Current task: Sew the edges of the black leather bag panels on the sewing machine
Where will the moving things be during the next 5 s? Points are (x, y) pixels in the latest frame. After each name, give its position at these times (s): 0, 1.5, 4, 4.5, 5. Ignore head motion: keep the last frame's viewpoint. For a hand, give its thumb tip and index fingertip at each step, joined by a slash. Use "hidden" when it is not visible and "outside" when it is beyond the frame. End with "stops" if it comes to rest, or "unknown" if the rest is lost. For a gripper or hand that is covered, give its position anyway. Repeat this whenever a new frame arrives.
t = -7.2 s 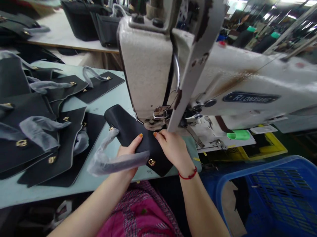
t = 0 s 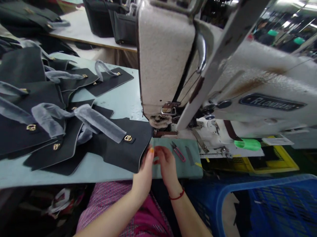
black leather bag panel with wrapped handle: (119, 142) (114, 152) (111, 135) (114, 133) (114, 133)
right hand: (158, 149)/(153, 150) (151, 134)/(155, 146) (154, 131)/(146, 143) (154, 128)/(145, 140) (156, 137)/(149, 147)

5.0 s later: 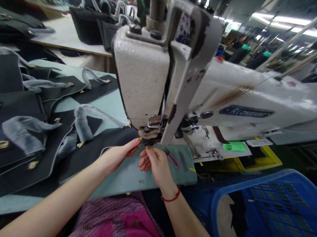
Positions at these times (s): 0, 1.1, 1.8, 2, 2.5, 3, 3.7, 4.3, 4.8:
black leather bag panel with wrapped handle: (102, 145) (93, 147) (93, 147) (93, 146) (94, 150) (93, 153) (93, 154) stops
left hand: (140, 140)/(139, 148) (145, 145)/(147, 145) (145, 145)/(148, 149) (145, 144)/(148, 147) (143, 144)/(147, 146) (143, 144)/(148, 143) (141, 144)/(145, 149) (143, 139)/(143, 148) (142, 141)/(136, 150)
right hand: (147, 145)/(141, 156) (150, 143)/(146, 137) (148, 144)/(146, 138) (147, 144)/(146, 138) (148, 140)/(146, 135) (150, 140)/(148, 136) (151, 144)/(146, 141) (151, 147)/(145, 140) (151, 146)/(145, 154)

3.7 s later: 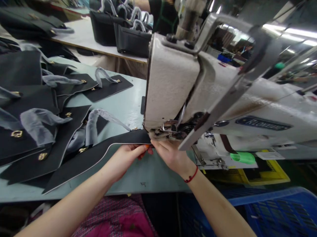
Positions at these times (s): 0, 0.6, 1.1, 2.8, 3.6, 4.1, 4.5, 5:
black leather bag panel with wrapped handle: (102, 151) (100, 152) (100, 153) hidden hidden (110, 177) (105, 181) (125, 188)
left hand: (148, 145)/(151, 151) (150, 140)/(148, 150) (149, 142)/(141, 151) unknown
right hand: (157, 146)/(152, 143) (157, 149)/(151, 142) (157, 149)/(150, 156) (140, 169)/(134, 177) (140, 172)/(135, 182) (144, 168)/(140, 175) (144, 142)/(134, 151) (143, 145)/(143, 156)

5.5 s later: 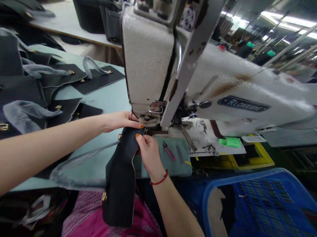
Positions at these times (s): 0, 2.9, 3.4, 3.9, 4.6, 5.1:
black leather bag panel with wrapped handle: (121, 174) hidden hidden hidden (131, 111) (131, 111)
black leather bag panel with wrapped handle: (52, 117) (52, 117) (52, 117) (52, 117) outside outside

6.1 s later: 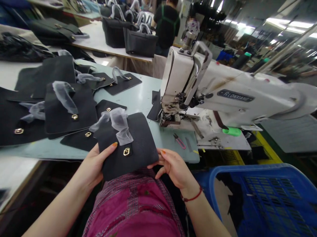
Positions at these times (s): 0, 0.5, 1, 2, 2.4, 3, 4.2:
black leather bag panel with wrapped handle: (126, 144) (144, 142) (139, 138) (149, 119) (149, 119) (149, 113) (146, 107)
left hand: (120, 147)/(117, 136) (133, 156)/(128, 148) (131, 149)/(148, 150) (155, 112)/(153, 113) (155, 114)/(154, 116) stops
right hand: (160, 152)/(150, 153) (155, 154)/(154, 165) (136, 165)/(141, 177) (163, 119)/(157, 126) (163, 118)/(157, 127) (161, 120)/(155, 128) (159, 118)/(153, 127)

